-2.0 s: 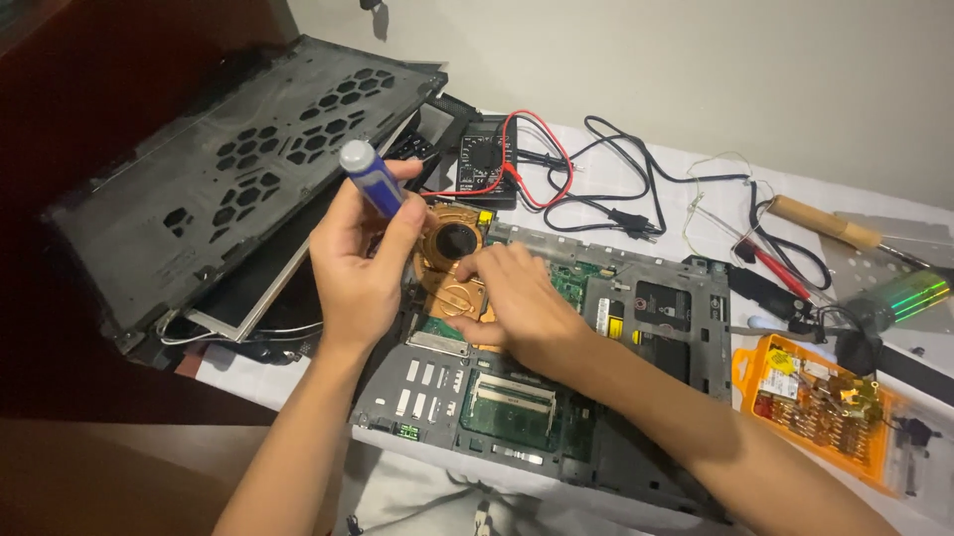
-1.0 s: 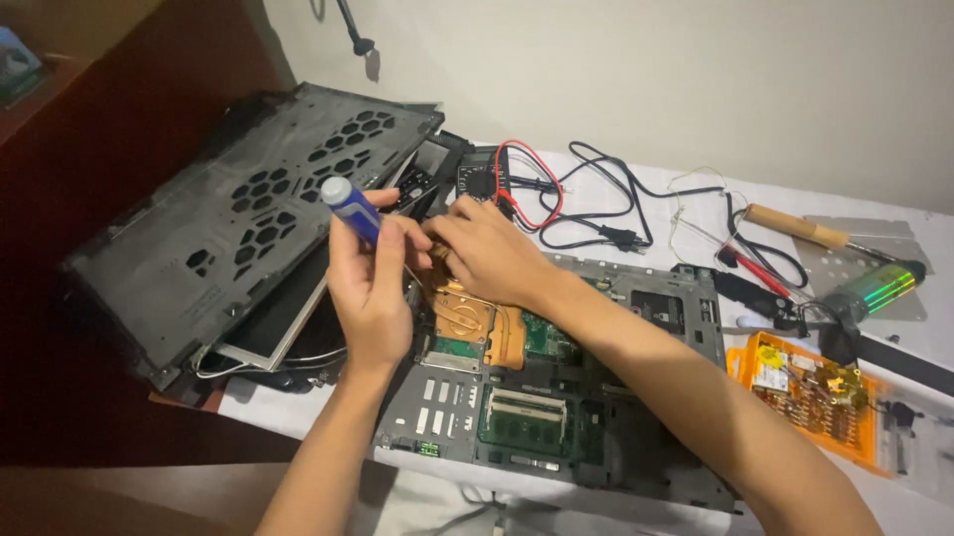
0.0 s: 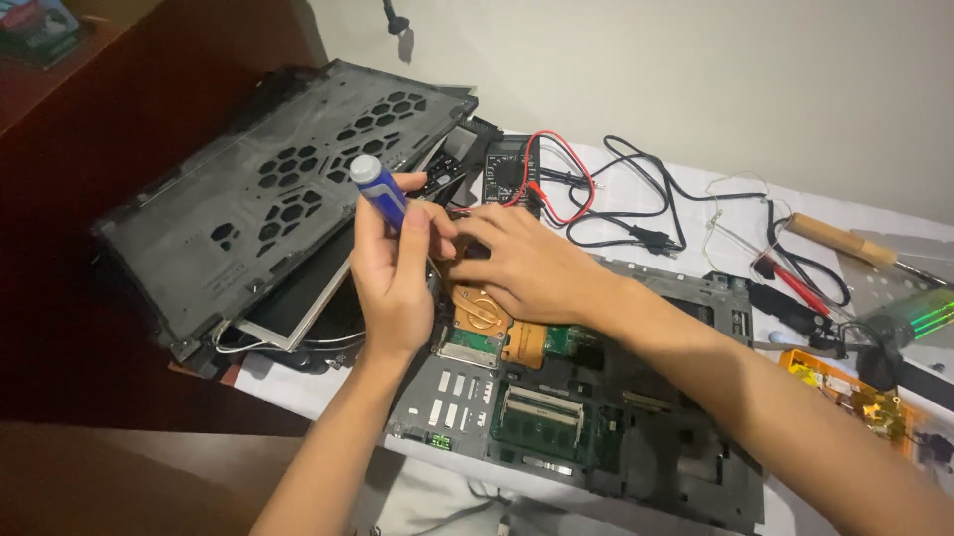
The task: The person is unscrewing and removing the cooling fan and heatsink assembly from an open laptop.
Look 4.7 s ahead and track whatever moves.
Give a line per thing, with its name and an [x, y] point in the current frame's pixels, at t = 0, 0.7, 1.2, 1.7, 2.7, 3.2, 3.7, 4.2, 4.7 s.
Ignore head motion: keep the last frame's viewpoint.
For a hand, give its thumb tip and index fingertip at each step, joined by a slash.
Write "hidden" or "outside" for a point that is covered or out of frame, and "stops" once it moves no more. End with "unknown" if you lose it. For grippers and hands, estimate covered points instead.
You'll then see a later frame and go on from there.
left hand: [413, 208]/[422, 184] [406, 217]/[415, 187] stops
right hand: [484, 278]/[458, 275] [464, 283]/[459, 283] [446, 318]/[458, 308] [442, 317]/[455, 316] [442, 312]/[451, 310] [451, 301]/[456, 294] [480, 245]/[451, 232] [478, 231]/[460, 223] [463, 219]/[459, 220]

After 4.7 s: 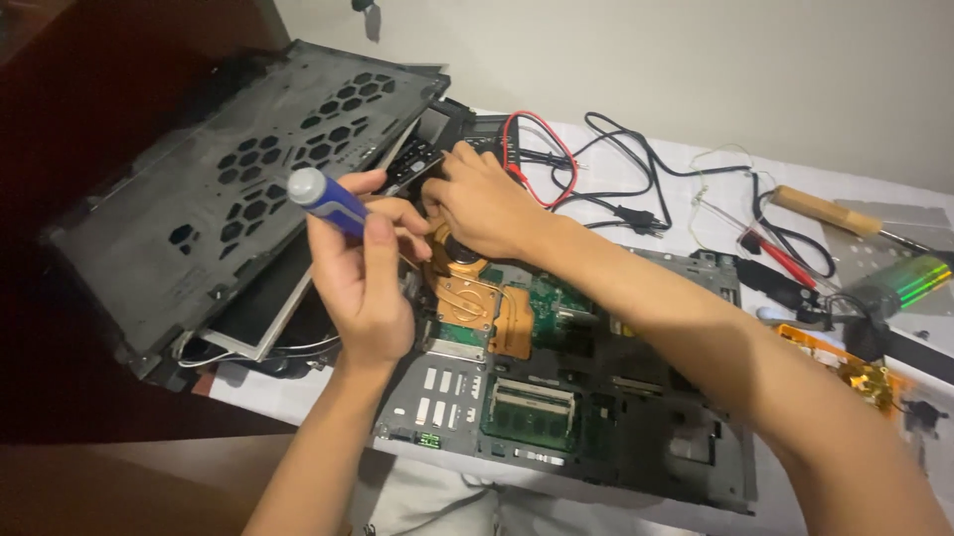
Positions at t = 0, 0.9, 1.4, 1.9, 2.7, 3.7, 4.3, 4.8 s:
right hand: [442, 206]/[437, 207] [511, 289]/[507, 283] [484, 283]/[496, 288] [483, 276]/[493, 286] [444, 304]/[465, 273] [426, 293]/[455, 272] [426, 296]/[437, 300] [431, 296]/[441, 299]

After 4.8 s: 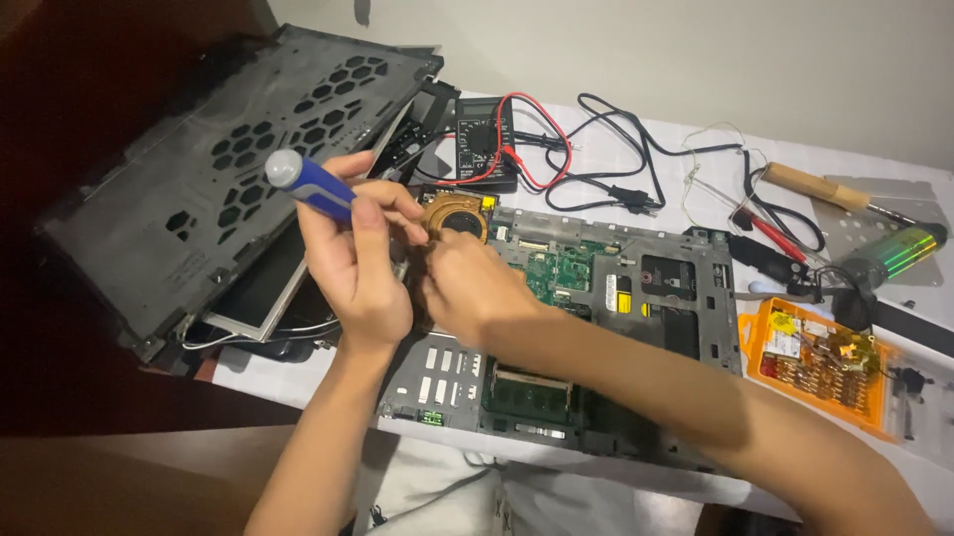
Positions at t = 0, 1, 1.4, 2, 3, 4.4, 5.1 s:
blue-handled screwdriver: [338, 205] [352, 197] [470, 227] [512, 228] [512, 231] [419, 183] [428, 198]
left hand: [357, 200]/[363, 162] [370, 197]/[382, 170] [495, 235]/[483, 228] [521, 244]/[511, 222] [519, 247]/[511, 228] [440, 176]/[441, 164] [470, 200]/[456, 180]
right hand: [428, 279]/[438, 283] [507, 245]/[506, 269] [550, 264]/[552, 305] [542, 257]/[534, 298] [534, 289]/[528, 298] [533, 276]/[527, 290] [433, 259]/[432, 245]

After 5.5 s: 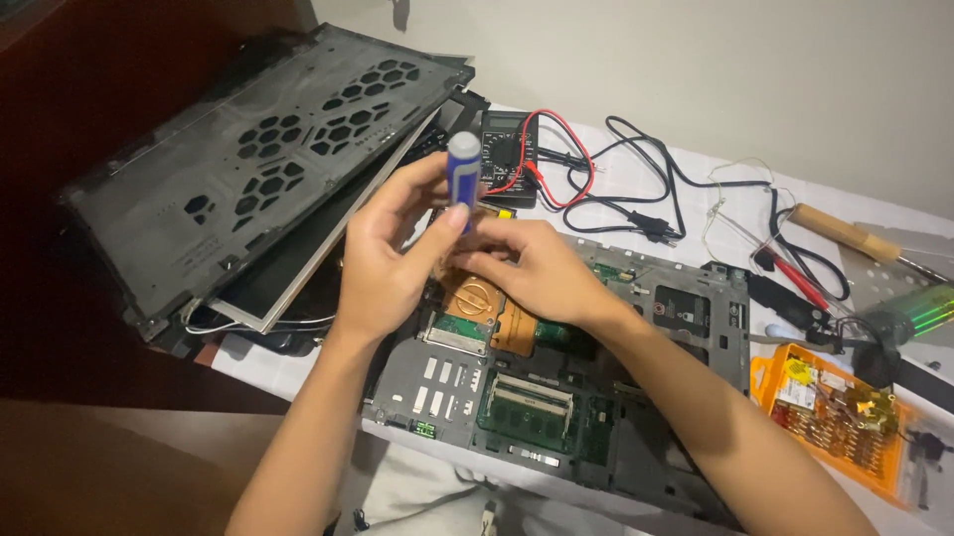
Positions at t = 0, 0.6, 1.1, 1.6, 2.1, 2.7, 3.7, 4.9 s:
blue-handled screwdriver: [464, 204] [428, 224] [446, 194] [447, 199] [453, 198] [448, 193] [466, 198] [502, 220]
left hand: [463, 210]/[457, 157] [482, 220]/[466, 163] [466, 208]/[458, 156] [476, 210]/[449, 161] [477, 215]/[463, 171] [474, 206]/[448, 168] [489, 220]/[470, 169] [521, 247]/[522, 195]
right hand: [452, 264]/[442, 251] [446, 274]/[442, 268] [455, 258]/[442, 253] [451, 265]/[442, 261] [458, 262]/[439, 260] [463, 269]/[468, 270] [502, 273]/[490, 273] [499, 283]/[493, 275]

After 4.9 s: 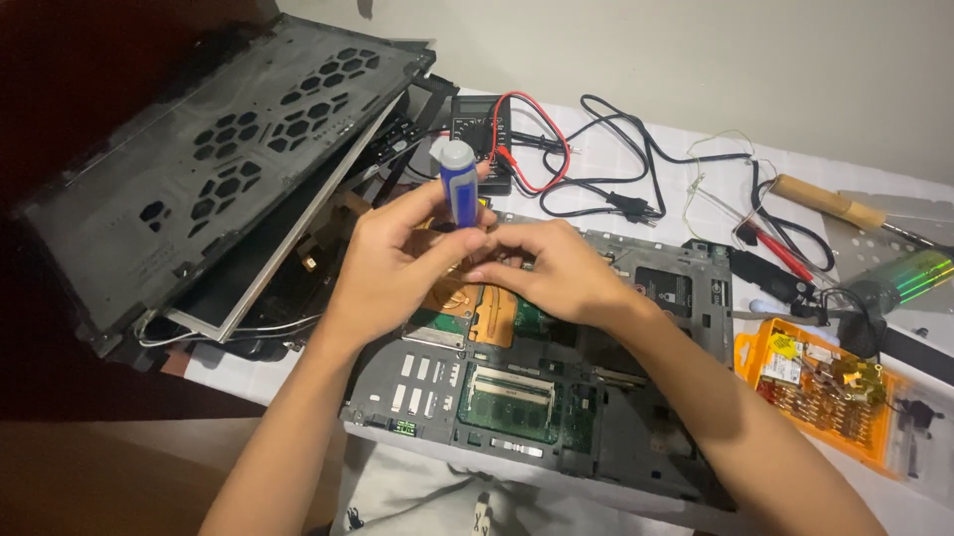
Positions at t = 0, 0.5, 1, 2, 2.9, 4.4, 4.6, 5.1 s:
blue-handled screwdriver: [465, 210] [470, 202] [474, 185] [463, 225] [429, 189] [432, 205] [434, 203] [364, 176]
copper cooling fan and heatsink assembly: [468, 293] [468, 293] [468, 293] [468, 293] [468, 293] [443, 294] [447, 297] [444, 276]
left hand: [487, 237]/[485, 182] [475, 240]/[471, 208] [471, 231]/[475, 209] [475, 251]/[491, 222] [451, 204]/[455, 192] [450, 211]/[450, 201] [452, 212]/[450, 202] [389, 191]/[402, 173]
right hand: [472, 275]/[465, 267] [465, 269]/[460, 266] [469, 260]/[460, 260] [465, 305]/[453, 294] [499, 304]/[499, 280] [476, 283]/[469, 273] [466, 284]/[465, 259] [468, 262]/[469, 244]

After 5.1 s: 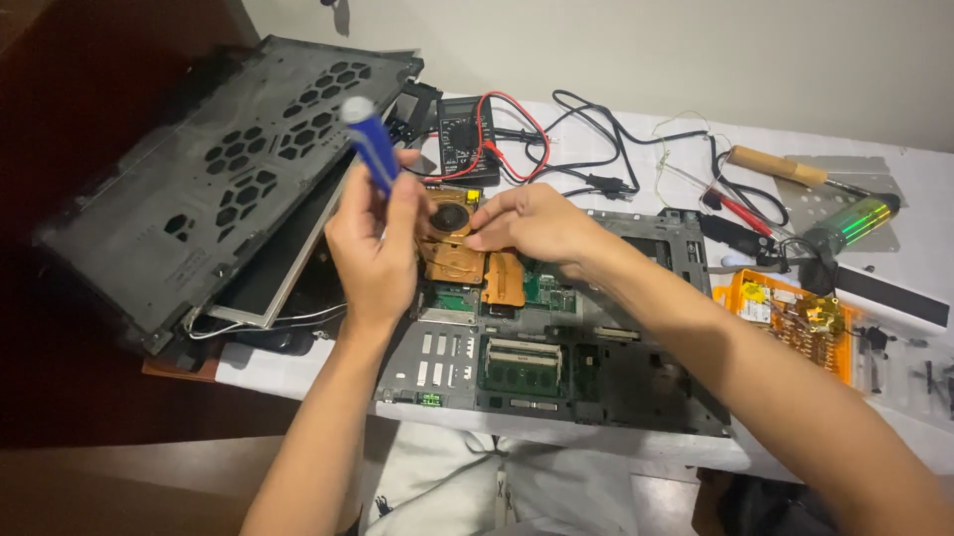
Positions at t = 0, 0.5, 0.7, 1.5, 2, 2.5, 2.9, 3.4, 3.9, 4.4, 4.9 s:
blue-handled screwdriver: [383, 167] [394, 178] [431, 187] [447, 202] [579, 299] [527, 242] [395, 206] [368, 223] [374, 230] stops
copper cooling fan and heatsink assembly: [459, 250] [517, 238] [544, 253] [551, 226] [668, 269] [602, 218] [504, 166] [467, 178] [474, 190] stops
left hand: [407, 178]/[416, 162] [409, 181]/[423, 185] [456, 180]/[465, 192] [508, 187]/[471, 188] [619, 289]/[607, 261] [567, 241]/[543, 220] [436, 167]/[409, 183] [403, 187]/[385, 206] [411, 200]/[388, 220] [415, 203]/[391, 222] [417, 205]/[393, 223]
right hand: [472, 245]/[470, 230] [535, 244]/[549, 227] [556, 260]/[572, 250] [724, 271]/[670, 251] [626, 217]/[576, 208] [605, 202]/[587, 192] [589, 213]/[549, 201] [520, 271]/[524, 266] [522, 274]/[523, 273] [525, 280]/[531, 279] [533, 282]/[528, 283]

